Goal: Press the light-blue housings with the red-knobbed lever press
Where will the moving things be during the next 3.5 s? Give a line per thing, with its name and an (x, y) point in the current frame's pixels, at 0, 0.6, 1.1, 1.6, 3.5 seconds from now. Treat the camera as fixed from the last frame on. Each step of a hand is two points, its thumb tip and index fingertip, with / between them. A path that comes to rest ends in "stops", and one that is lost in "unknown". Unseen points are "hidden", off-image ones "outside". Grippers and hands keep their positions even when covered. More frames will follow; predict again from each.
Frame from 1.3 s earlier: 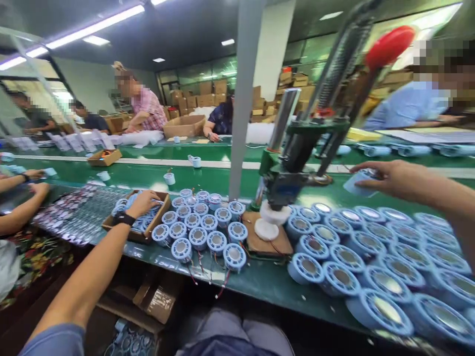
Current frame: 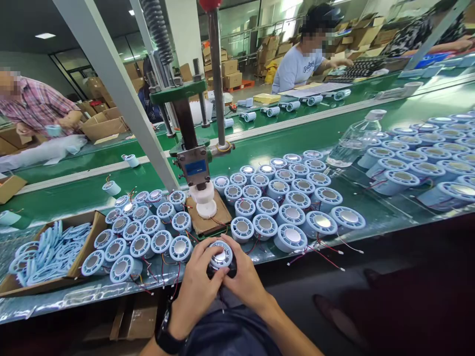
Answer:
light-blue housing with wires: (220, 257) (217, 257) (208, 250) (194, 204) (96, 294)
light-blue spoked ring cover: (220, 255) (217, 255) (209, 247) (194, 202) (95, 292)
left hand: (218, 266)/(223, 250) (216, 270)/(209, 239) (212, 257)/(205, 232) (202, 210)/(197, 194) (97, 293)/(87, 281)
right hand: (223, 268)/(218, 238) (222, 268)/(218, 233) (232, 193)/(213, 154) outside/(180, 12) (137, 172)/(120, 166)

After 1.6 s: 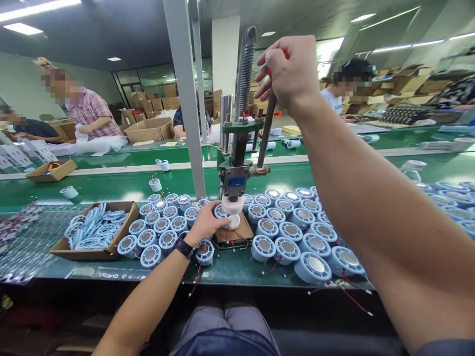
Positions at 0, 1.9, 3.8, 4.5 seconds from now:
light-blue housing with wires: (223, 213) (126, 270) (130, 257) (130, 257)
light-blue housing with wires: hidden hidden (182, 182) (260, 290)
light-blue spoked ring cover: (223, 211) (125, 268) (129, 256) (129, 256)
left hand: (230, 219)/(227, 203) (130, 269)/(122, 257) unknown
right hand: (270, 58)/(255, 71) (198, 175)/(183, 167) (186, 189)/(177, 182) (271, 301)/(251, 277)

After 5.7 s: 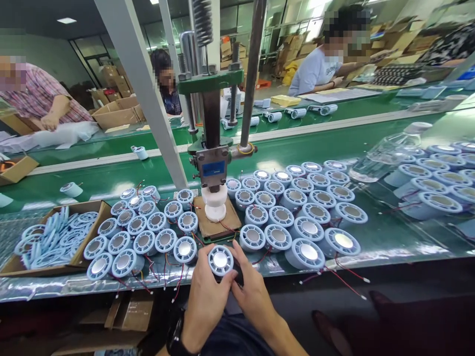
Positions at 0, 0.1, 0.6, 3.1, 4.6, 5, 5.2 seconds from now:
light-blue housing with wires: (220, 262) (220, 263) (219, 262) (160, 203) hidden hidden hidden
light-blue spoked ring cover: (220, 260) (220, 261) (219, 260) (160, 201) hidden hidden hidden
left hand: (225, 270)/(215, 249) (225, 270)/(215, 249) (226, 269)/(215, 246) (161, 193)/(163, 192) (56, 228)/(61, 226) (55, 229)/(64, 227) (45, 234)/(58, 227)
right hand: (233, 272)/(233, 240) (233, 272)/(235, 241) (240, 271)/(221, 243) unknown

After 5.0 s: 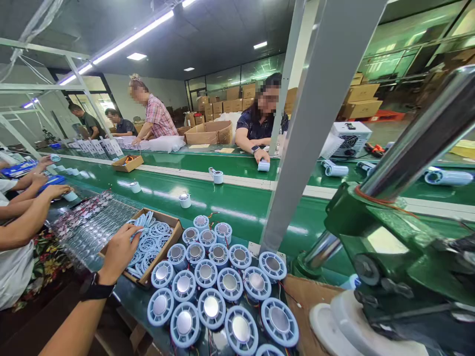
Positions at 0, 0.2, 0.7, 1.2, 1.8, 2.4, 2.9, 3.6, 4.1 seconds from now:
light-blue housing with wires: hidden hidden outside outside outside outside outside outside (278, 341)
light-blue spoked ring cover: (135, 228) (139, 232) (169, 277) outside outside outside outside outside (281, 338)
left hand: (140, 232)/(145, 230) (134, 237)/(142, 230) (132, 340)/(154, 307) outside outside outside outside outside outside

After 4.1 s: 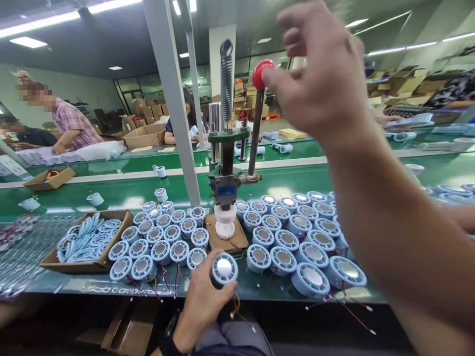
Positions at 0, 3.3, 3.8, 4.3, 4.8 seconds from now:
light-blue housing with wires: (223, 270) (179, 275) stops
light-blue housing with wires: hidden (184, 193) (214, 183) (257, 169) (232, 282)
light-blue spoked ring cover: (224, 267) (179, 274) stops
light-blue spoked ring cover: hidden hidden hidden (153, 263) (205, 289)
left hand: (228, 274)/(222, 247) (103, 228)/(112, 221) (107, 229)/(110, 229) (151, 272)/(153, 251) (200, 301)/(199, 261)

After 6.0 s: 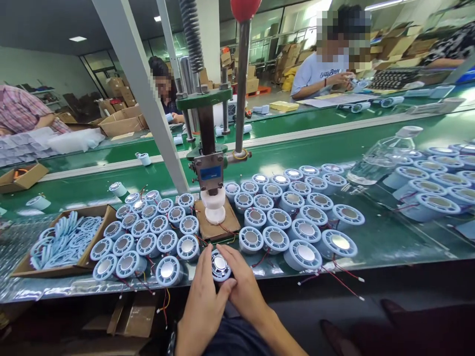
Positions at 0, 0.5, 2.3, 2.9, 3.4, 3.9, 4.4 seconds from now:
red-knobbed press lever: (242, 69) (242, 69) (237, 84) (279, 130) (250, 84) (237, 72) (237, 72)
light-blue housing with wires: (220, 266) (223, 268) (198, 213) (210, 209) (210, 212) (211, 262) (205, 256)
light-blue spoked ring cover: (220, 265) (223, 267) (198, 211) (210, 201) (209, 205) (211, 260) (205, 254)
left hand: (222, 279)/(211, 248) (215, 283)/(229, 250) (206, 218)/(202, 200) (217, 222)/(216, 195) (216, 217)/(212, 190) (212, 279)/(213, 249) (177, 267)/(172, 243)
right hand: (227, 276)/(214, 248) (224, 279)/(218, 242) outside/(221, 17) (293, 97)/(252, 85) outside/(230, 0) (232, 132)/(217, 83) (193, 267)/(185, 244)

